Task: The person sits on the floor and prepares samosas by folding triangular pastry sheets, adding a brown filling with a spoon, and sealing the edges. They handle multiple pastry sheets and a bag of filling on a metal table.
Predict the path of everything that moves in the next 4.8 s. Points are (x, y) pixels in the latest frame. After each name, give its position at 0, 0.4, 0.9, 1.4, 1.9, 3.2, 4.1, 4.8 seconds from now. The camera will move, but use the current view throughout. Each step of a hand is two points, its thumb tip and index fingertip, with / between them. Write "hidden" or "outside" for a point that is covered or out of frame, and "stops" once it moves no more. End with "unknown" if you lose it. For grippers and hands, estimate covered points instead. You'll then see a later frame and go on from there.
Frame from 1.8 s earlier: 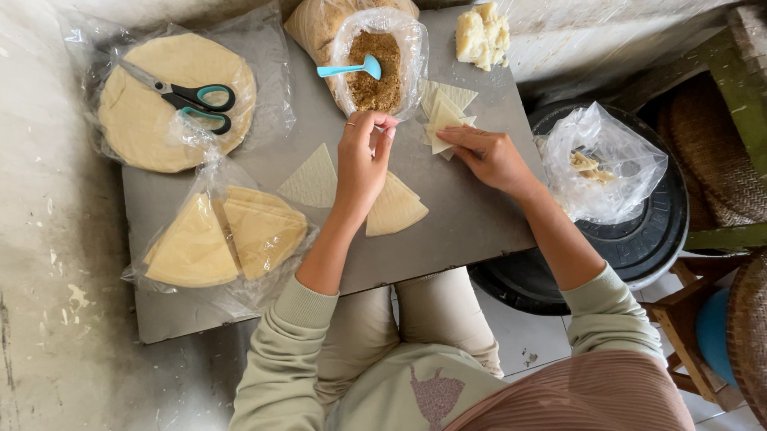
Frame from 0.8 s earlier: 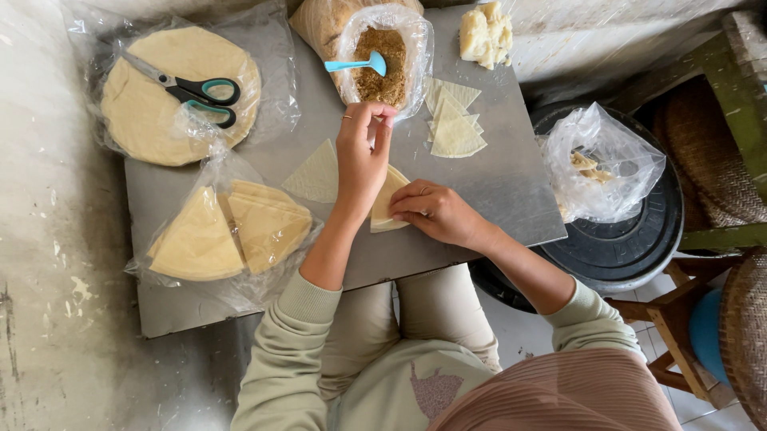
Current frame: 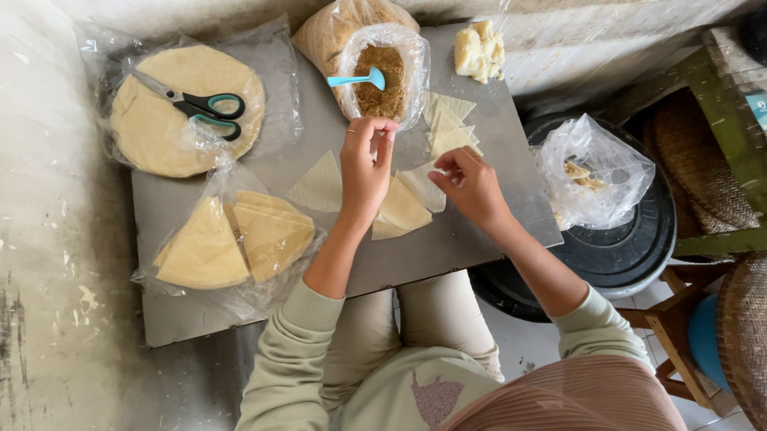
thin triangular pastry sheet: (423, 186) (435, 172) (454, 142) (456, 157) (463, 142) hidden hidden hidden
thin triangular pastry sheet: hidden (391, 161) (384, 152) (382, 149) (454, 174) (461, 157) (461, 157) hidden
thin triangular pastry sheet: hidden hidden hidden hidden hidden hidden (420, 181) (452, 168)
left hand: (389, 134)/(391, 129) (405, 149)/(405, 143) (400, 140)/(400, 134) (396, 138)/(397, 135) (453, 178)/(457, 158) (431, 156)/(440, 148) (371, 141)/(363, 131) (424, 151)/(443, 161)
right hand: (434, 171)/(442, 165) (448, 163)/(456, 161) (457, 165)/(450, 152) (458, 181)/(450, 166) (468, 170)/(458, 161) (470, 180)/(472, 169) (444, 172)/(435, 172) (470, 164)/(465, 158)

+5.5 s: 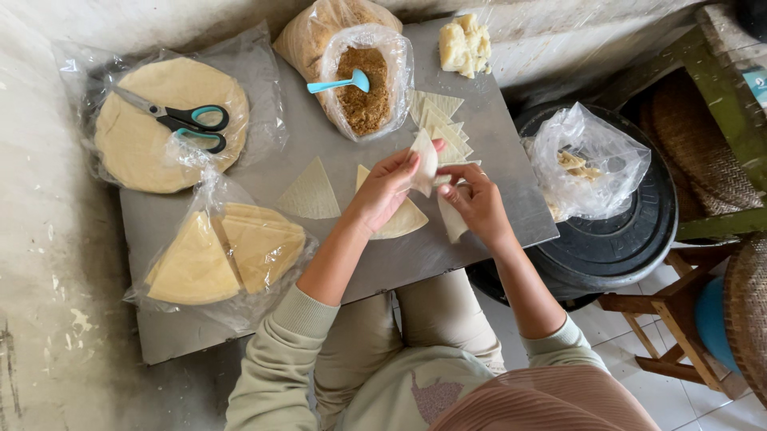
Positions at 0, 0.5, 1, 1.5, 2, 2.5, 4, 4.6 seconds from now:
thin triangular pastry sheet: (423, 162) (444, 170) (450, 170) (452, 172) (452, 168) (452, 168) hidden hidden
thin triangular pastry sheet: (452, 213) (472, 212) (480, 213) (483, 213) (497, 193) (450, 199) (455, 221) (455, 221)
thin triangular pastry sheet: hidden hidden hidden hidden hidden hidden (419, 182) (447, 185)
left hand: (415, 156)/(437, 147) (430, 181)/(433, 148) (443, 202)/(439, 187) (447, 207)/(440, 200) (452, 193)/(448, 179) (444, 194)/(435, 190) (415, 149)/(403, 134) (445, 192)/(437, 172)
right hand: (441, 190)/(441, 176) (467, 173)/(471, 168) (474, 176)/(477, 172) (475, 176)/(478, 171) (498, 174)/(492, 161) (460, 188)/(461, 162) (451, 158)/(437, 159) (469, 169)/(464, 164)

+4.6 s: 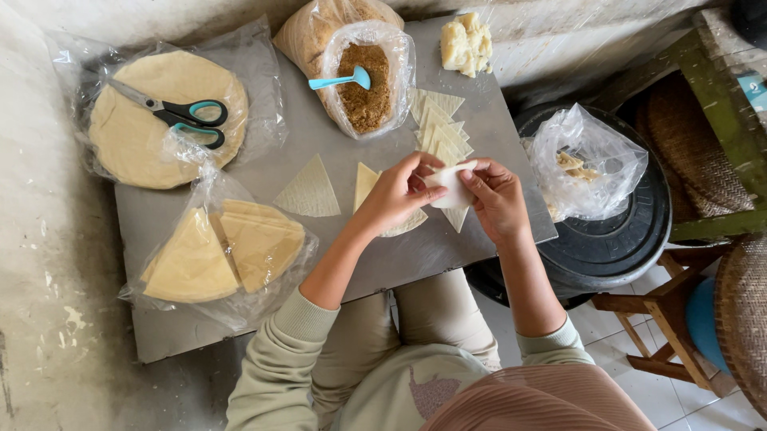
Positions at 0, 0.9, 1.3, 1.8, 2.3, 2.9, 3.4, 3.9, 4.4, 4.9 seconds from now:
thin triangular pastry sheet: (310, 190) (329, 191) (396, 168) (429, 180) (385, 152) (363, 165) (348, 175) stops
thin triangular pastry sheet: hidden hidden hidden hidden (389, 205) (419, 197) (425, 187) (434, 188) (491, 183) (456, 192)
thin triangular pastry sheet: hidden hidden hidden hidden hidden hidden hidden (410, 176) (380, 161) (369, 155)
small stack of triangular pastry sheets: (389, 208) (389, 208) (389, 208) (389, 208) (389, 208) (399, 217) (370, 203) stops
left hand: (446, 192)/(438, 172) (303, 161)/(301, 151) (379, 149)/(373, 143) (434, 192)/(424, 160) (385, 148)/(378, 132) (412, 158)/(398, 152) (428, 186)/(418, 172) (416, 169)/(411, 167) (393, 171)/(402, 147) (446, 203)/(442, 182)
right hand: (470, 169)/(465, 164) (461, 208)/(449, 200) (489, 171)/(488, 152) (440, 187)/(442, 178) (393, 238)/(391, 225) (445, 184)/(433, 187) (441, 187)/(434, 175) (425, 195)/(436, 168) (474, 183)/(493, 158) (473, 205)/(469, 196)

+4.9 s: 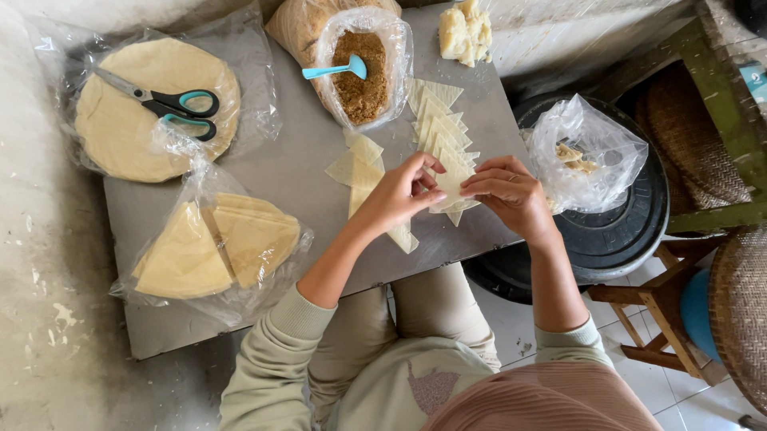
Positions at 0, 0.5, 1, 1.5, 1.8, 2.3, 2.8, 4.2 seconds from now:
left hand: (442, 197)/(438, 175) (438, 198)/(431, 184) (437, 201)/(432, 184) (438, 200)/(432, 187) (437, 200)/(430, 186) (435, 200)/(426, 186) (436, 193)/(429, 186) (437, 197)/(422, 155)
right hand: (469, 199)/(465, 189) (472, 214)/(466, 203) (509, 90)/(502, 67) (505, 87)/(483, 61) (508, 73)/(484, 54) (501, 74)/(480, 54) (499, 142)/(467, 132) (489, 145)/(435, 167)

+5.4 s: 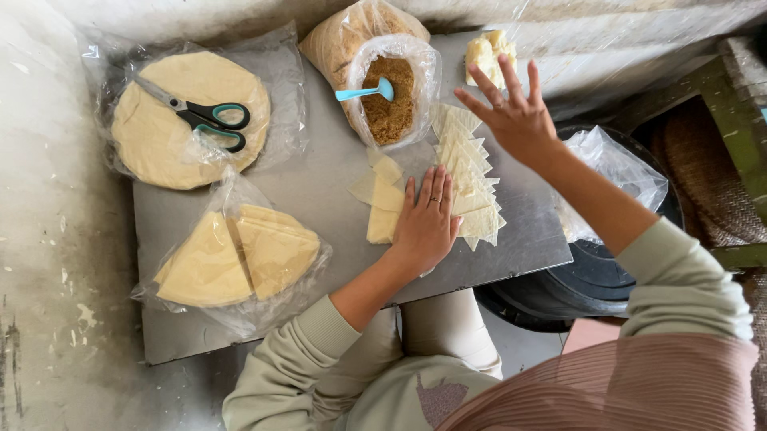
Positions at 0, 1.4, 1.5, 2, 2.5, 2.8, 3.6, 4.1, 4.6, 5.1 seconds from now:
left hand: (459, 218)/(447, 174) (463, 207)/(447, 166) (464, 205)/(447, 162) (462, 206)/(447, 165) (455, 204)/(445, 162) (455, 204)/(445, 164) (454, 205)/(443, 164) (453, 205)/(442, 163) (455, 203)/(443, 162) (458, 211)/(441, 162)
right hand: (499, 107)/(452, 93) (498, 149)/(443, 138) (499, 150)/(445, 138) (512, 143)/(466, 115) (509, 154)/(470, 126) (516, 170)/(472, 147) (515, 190)/(459, 185) (499, 155)/(449, 162) (505, 113)/(460, 99) (511, 180)/(460, 200)

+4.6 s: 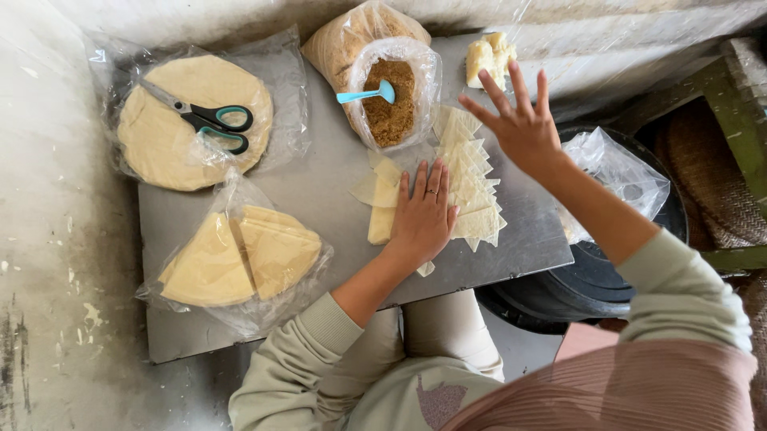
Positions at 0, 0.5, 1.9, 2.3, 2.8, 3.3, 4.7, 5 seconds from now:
left hand: (455, 206)/(442, 165) (459, 214)/(441, 165) (453, 208)/(442, 166) (453, 208)/(441, 166) (447, 203)/(441, 167) (452, 196)/(447, 159) (447, 205)/(450, 201) (448, 209)/(456, 209)
right hand: (504, 115)/(459, 102) (511, 182)/(460, 203) (481, 281)/(477, 237) (487, 255)/(488, 220) (447, 275)/(479, 216) (458, 290)/(462, 229) (494, 220)/(515, 177) (498, 211)/(508, 179)

